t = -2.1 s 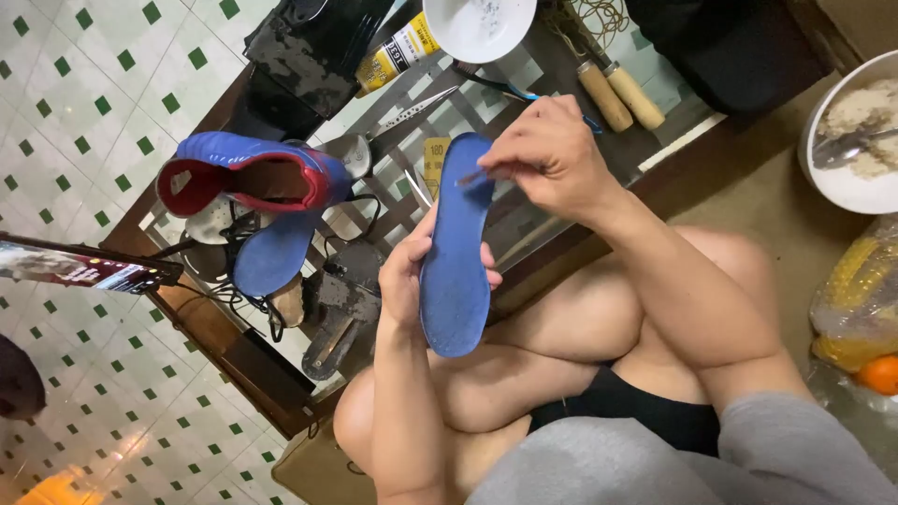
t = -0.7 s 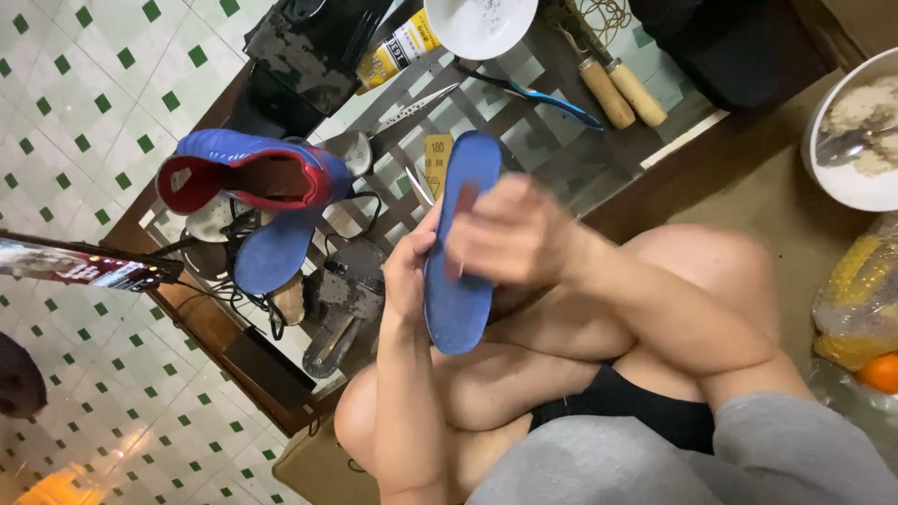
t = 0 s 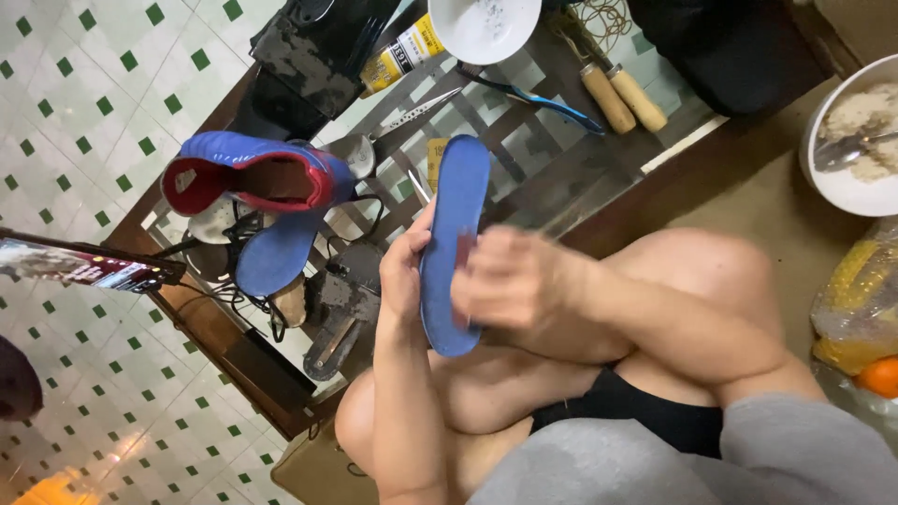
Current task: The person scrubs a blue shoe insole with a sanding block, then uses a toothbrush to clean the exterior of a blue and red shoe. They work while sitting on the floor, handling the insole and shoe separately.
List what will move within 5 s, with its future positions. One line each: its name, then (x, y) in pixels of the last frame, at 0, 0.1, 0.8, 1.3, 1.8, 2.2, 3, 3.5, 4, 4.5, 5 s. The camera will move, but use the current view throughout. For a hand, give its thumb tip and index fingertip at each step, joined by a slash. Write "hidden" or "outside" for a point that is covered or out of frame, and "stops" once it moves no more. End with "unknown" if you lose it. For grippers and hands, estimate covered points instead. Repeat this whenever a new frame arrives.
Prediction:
reddish-brown sanding strip: (464, 278) (459, 298) (483, 207) (483, 222) (469, 261) (469, 251) (479, 238) (466, 277) (478, 251) (484, 231) (501, 190)
left hand: (425, 240)/(445, 190) (425, 234)/(446, 183) (431, 237)/(456, 183) (432, 241)/(460, 180) (430, 243)/(464, 194) (441, 244)/(471, 197) (439, 249)/(471, 192) (437, 247)/(456, 184) (437, 249)/(462, 187) (442, 247)/(464, 179) (442, 243)/(465, 181)
right hand: (461, 303)/(451, 293) (453, 319)/(447, 312) (469, 215)/(476, 220) (467, 233)/(472, 233) (454, 278)/(453, 275) (453, 266)/(455, 265) (478, 281)/(462, 253) (455, 294)/(456, 295) (468, 264)/(467, 267) (478, 240)/(472, 242) (485, 194)/(490, 194)

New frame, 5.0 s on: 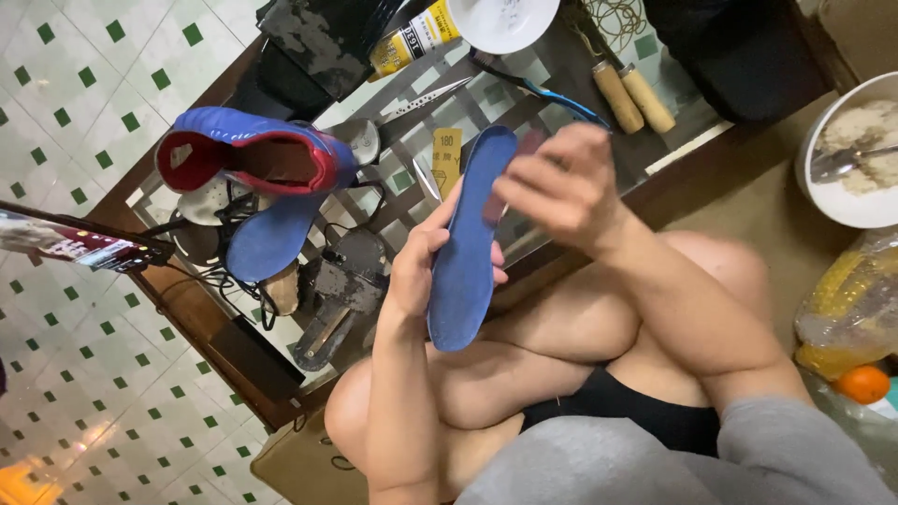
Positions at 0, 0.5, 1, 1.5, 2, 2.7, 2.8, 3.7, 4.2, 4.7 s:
reddish-brown sanding strip: (511, 178) (511, 178) (488, 226) (464, 268) (472, 266) (502, 177) (474, 259) (476, 257) (471, 266) (471, 267)
left hand: (447, 232)/(471, 170) (450, 233)/(477, 170) (450, 237)/(484, 185) (436, 211)/(481, 172) (430, 208)/(476, 172) (427, 199)/(478, 167) (428, 204)/(474, 175) (423, 203)/(460, 167) stops
right hand: (494, 182)/(498, 183) (492, 185)/(494, 186) (487, 245)/(471, 242) (461, 276)/(449, 284) (460, 287)/(457, 283) (488, 254)/(487, 198) (457, 289)/(460, 277) (463, 274)/(463, 273) (460, 281)/(465, 280) (456, 283)/(461, 283)

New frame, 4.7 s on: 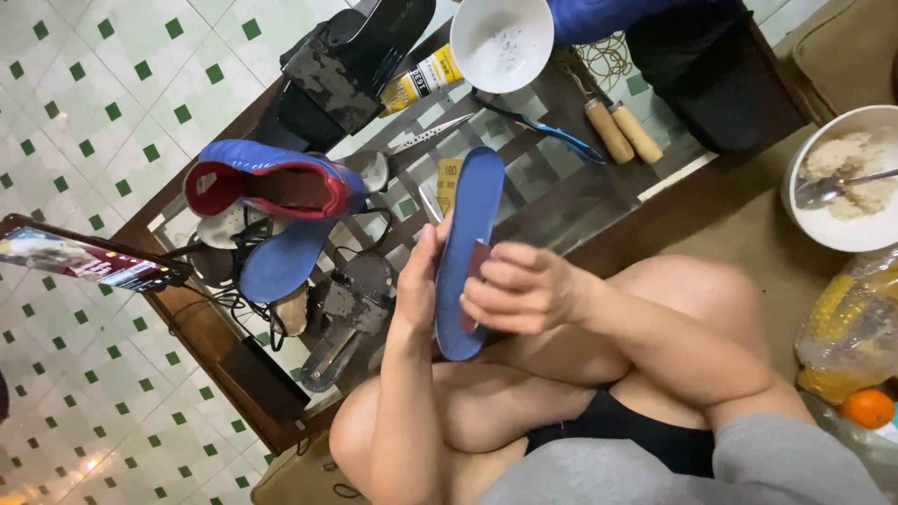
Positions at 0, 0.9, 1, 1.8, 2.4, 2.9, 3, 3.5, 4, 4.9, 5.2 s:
blue shoe insole: (466, 252) (470, 258) (470, 258) (470, 258) (473, 259) (472, 261) (470, 258) (469, 260) (476, 258) (485, 266) (486, 270)
reddish-brown sanding strip: (474, 286) (477, 286) (486, 259) (477, 287) (497, 247) (487, 262) (471, 302) (469, 300) (473, 298) (478, 280) (492, 257)
left hand: (424, 227)/(466, 198) (433, 233)/(472, 203) (432, 232)/(469, 204) (432, 233)/(468, 205) (441, 234)/(482, 201) (439, 239)/(464, 212) (443, 235)/(471, 209) (442, 239)/(466, 210) (449, 237)/(474, 209) (443, 234)/(485, 212) (454, 237)/(498, 211)
right hand: (461, 301)/(465, 302) (469, 297)/(472, 291) (478, 271)/(474, 270) (466, 302)/(467, 304) (480, 252)/(484, 253) (478, 274)/(474, 280) (463, 315)/(461, 316) (460, 319)/(460, 314) (462, 313)/(462, 313) (470, 290)/(469, 293) (487, 284)/(476, 271)

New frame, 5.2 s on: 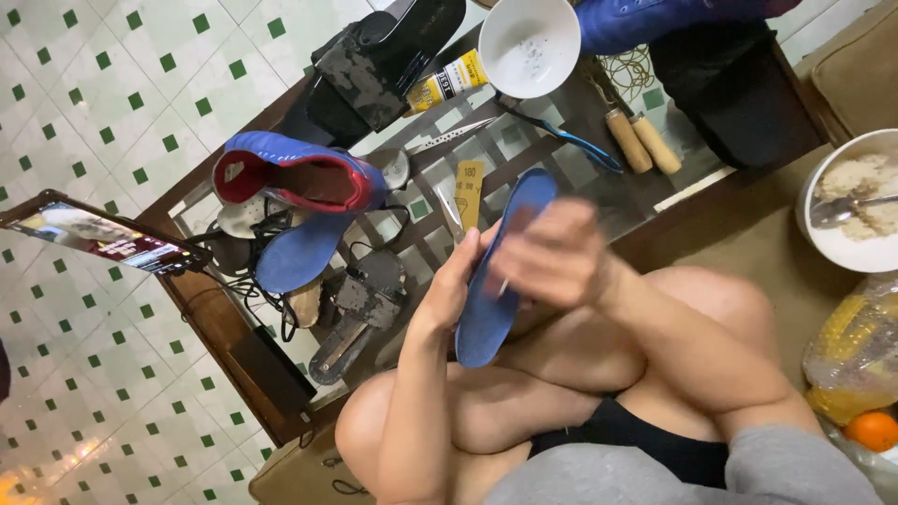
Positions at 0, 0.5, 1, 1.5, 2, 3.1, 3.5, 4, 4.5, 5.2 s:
blue shoe insole: (500, 268) (497, 261) (491, 258) (486, 255) (485, 255) (492, 258) (496, 263) (499, 264) (465, 217) (449, 271)
reddish-brown sanding strip: (509, 252) (493, 283) (492, 291) (490, 297) (488, 307) (494, 278) (487, 294) (573, 151) (535, 211) (533, 241)
left hand: (470, 233)/(514, 210) (465, 232)/(502, 208) (462, 232)/(492, 206) (464, 228)/(498, 205) (462, 228)/(498, 208) (464, 235)/(499, 209) (465, 232)/(510, 209) (473, 237)/(512, 211) (353, 231)/(464, 205) (375, 225)/(484, 223)
right hand: (504, 278)/(492, 266) (480, 299)/(481, 299) (479, 302)/(481, 308) (480, 312)/(477, 315) (477, 321)/(476, 320) (481, 289)/(480, 288) (477, 316)/(477, 309) (577, 175)/(572, 164) (542, 222)/(548, 223) (536, 239)/(525, 245)

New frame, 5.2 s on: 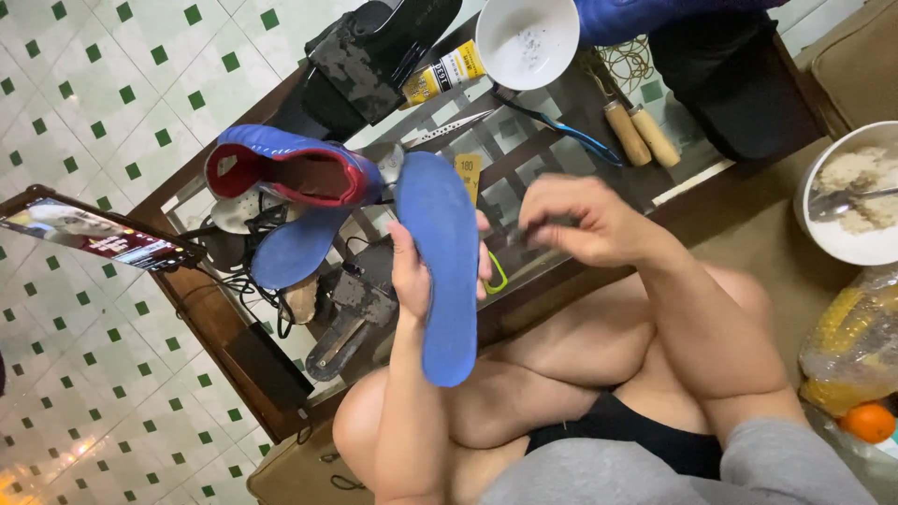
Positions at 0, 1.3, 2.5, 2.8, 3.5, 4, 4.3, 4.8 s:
blue shoe insole: (446, 267) (455, 284) (468, 285) (463, 284) (467, 290) (468, 289) (475, 288) (475, 294)
reddish-brown sanding strip: (530, 236) (491, 278) (536, 173) (511, 220) (511, 220) (500, 237) (531, 187) (518, 211)
left hand: (371, 221)/(481, 218) (429, 222)/(493, 228) (439, 216)/(513, 234) (440, 214)/(503, 256) (449, 211)/(527, 226) (452, 223)/(507, 229) (447, 213)/(510, 272) (447, 223)/(516, 273)
right hand: (533, 234)/(523, 240) (473, 289)/(481, 285) (509, 187)/(523, 184) (495, 233)/(498, 226) (497, 245)/(494, 233) (492, 268)/(487, 251) (510, 211)/(516, 193) (506, 232)/(501, 219)

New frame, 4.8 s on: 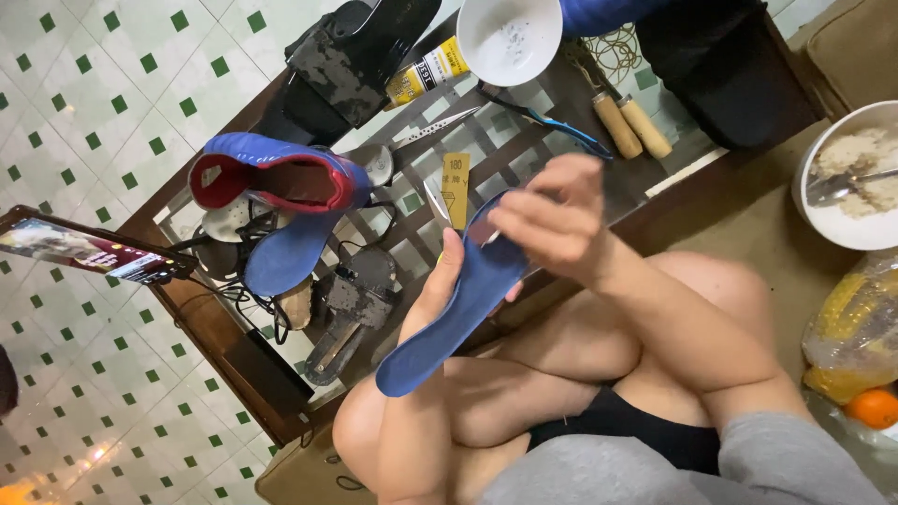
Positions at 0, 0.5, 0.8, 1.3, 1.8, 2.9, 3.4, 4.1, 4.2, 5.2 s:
reddish-brown sanding strip: (505, 210) (497, 237) (506, 223) (490, 268) (498, 248) (476, 293) (476, 301) (516, 198) (501, 225) (503, 211)
left hand: (434, 224)/(507, 273) (426, 218)/(500, 272) (442, 211)/(523, 263) (448, 233)/(497, 239) (450, 222)/(500, 228) (460, 225)/(491, 260) (439, 210)/(477, 246) (450, 228)/(506, 228) (441, 216)/(514, 247) (438, 239)/(509, 226)
right hand: (493, 234)/(490, 219) (491, 300)/(485, 243) (513, 263)/(496, 232) (486, 289)/(479, 281) (488, 278)/(485, 262) (462, 309)/(470, 311) (462, 325)/(467, 322) (495, 219)/(503, 205) (489, 256)/(486, 239) (492, 220)/(490, 219)

